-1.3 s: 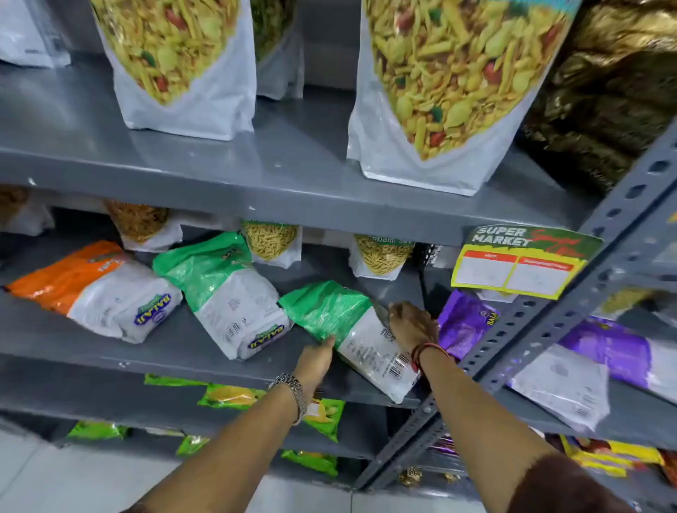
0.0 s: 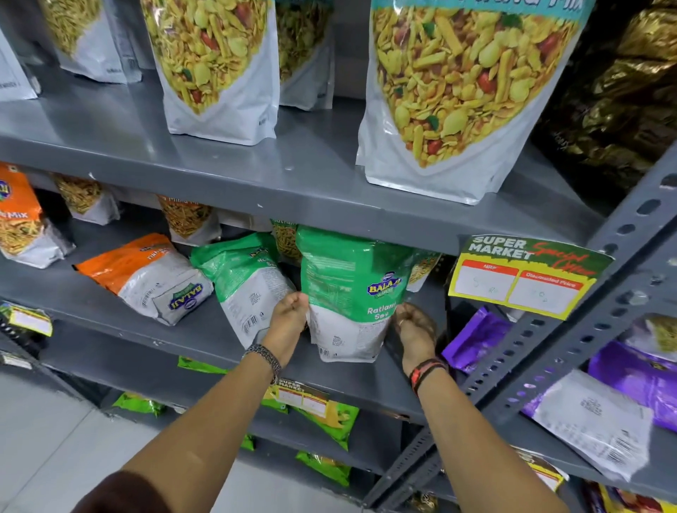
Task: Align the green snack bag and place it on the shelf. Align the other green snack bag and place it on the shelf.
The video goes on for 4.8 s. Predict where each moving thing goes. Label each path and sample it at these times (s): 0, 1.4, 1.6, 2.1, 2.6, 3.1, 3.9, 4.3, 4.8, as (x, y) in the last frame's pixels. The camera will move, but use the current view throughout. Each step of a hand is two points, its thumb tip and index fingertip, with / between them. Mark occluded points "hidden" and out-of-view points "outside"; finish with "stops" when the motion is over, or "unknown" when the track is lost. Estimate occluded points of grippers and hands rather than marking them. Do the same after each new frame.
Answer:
green Balaji snack bag: (352, 294) (375, 312) (374, 311) (387, 301) (398, 303) stops
green Balaji snack bag: (245, 288) (245, 288) (245, 288) (245, 288) (245, 288) (247, 289) (226, 260) (242, 268) (229, 267)
left hand: (307, 299)/(315, 304) (337, 353)/(340, 353) (348, 340)/(350, 341) (337, 299)/(355, 311) (256, 301)/(263, 292) (221, 282)/(225, 296) (207, 251)/(203, 250) (204, 290)/(217, 291) (229, 273)/(243, 283)
right hand: (396, 316)/(391, 311) (426, 292)/(411, 298) (422, 291)/(381, 293) (431, 334)/(414, 330) (314, 327)/(305, 322) (292, 269)/(300, 283) (287, 286)/(275, 278) (288, 285)/(284, 292) (248, 304)/(229, 316)

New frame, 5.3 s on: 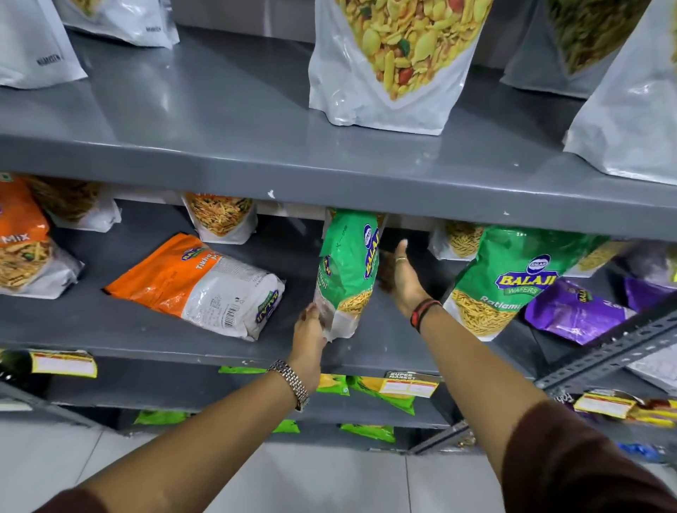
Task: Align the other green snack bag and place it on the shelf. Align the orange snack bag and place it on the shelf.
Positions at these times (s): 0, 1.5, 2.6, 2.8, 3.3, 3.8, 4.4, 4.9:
green Balaji snack bag: (348, 273) (386, 264) stops
orange Balaji snack bag: (198, 287) (204, 287) (220, 259) (219, 258) (193, 271) (197, 268) (201, 247) (200, 245)
left hand: (316, 307)/(321, 304) (166, 305)/(180, 309) (98, 234)/(119, 231) (125, 274)/(147, 277) (182, 259)/(186, 278) (153, 309)/(173, 316) (135, 254)/(189, 260) (58, 294)/(66, 292)
right hand: (400, 241)/(373, 252) (235, 251)/(252, 262) (260, 282)/(249, 276) (259, 268)/(247, 273) (209, 304)/(201, 320) (259, 246)/(255, 256) (244, 263)/(242, 261) (170, 315)/(183, 308)

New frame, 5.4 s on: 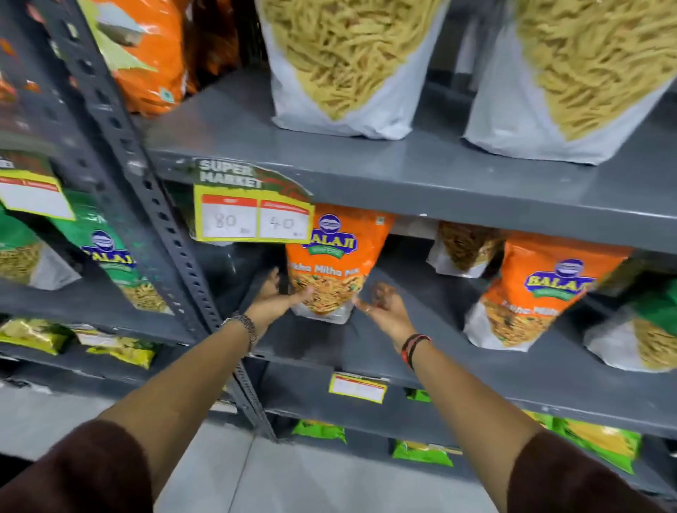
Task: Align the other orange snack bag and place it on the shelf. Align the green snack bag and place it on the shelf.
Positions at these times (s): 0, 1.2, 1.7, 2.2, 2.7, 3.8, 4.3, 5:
green Balaji snack bag: (640, 330) (640, 330) (640, 330) (640, 330) (640, 330) (660, 315) outside outside
orange Balaji snack bag: (545, 291) (545, 291) (541, 293) (501, 294) (487, 293) stops
orange Balaji snack bag: (331, 261) (308, 266) stops
left hand: (313, 290)/(283, 271) (441, 353)/(429, 333) (531, 322)/(496, 293) (485, 317)/(455, 290) (458, 349)/(436, 330) outside/(647, 305) outside/(650, 312) outside
right hand: (351, 299)/(372, 284) (509, 352)/(524, 366) (536, 336)/(546, 306) (503, 330)/(523, 316) (521, 349)/(538, 341) outside outside outside

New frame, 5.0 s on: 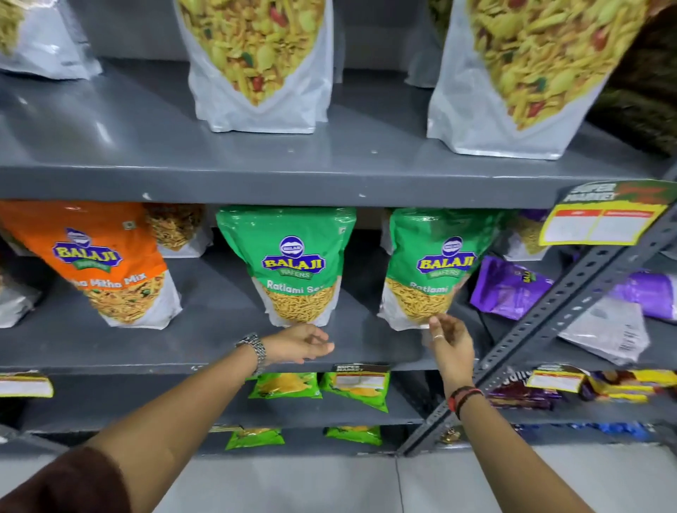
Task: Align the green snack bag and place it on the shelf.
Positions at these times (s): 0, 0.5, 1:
left hand: (332, 345)/(326, 340) (434, 287)/(391, 274) (423, 274)/(409, 274)
right hand: (430, 320)/(433, 319) (445, 291)/(467, 271) (464, 289)/(482, 275)

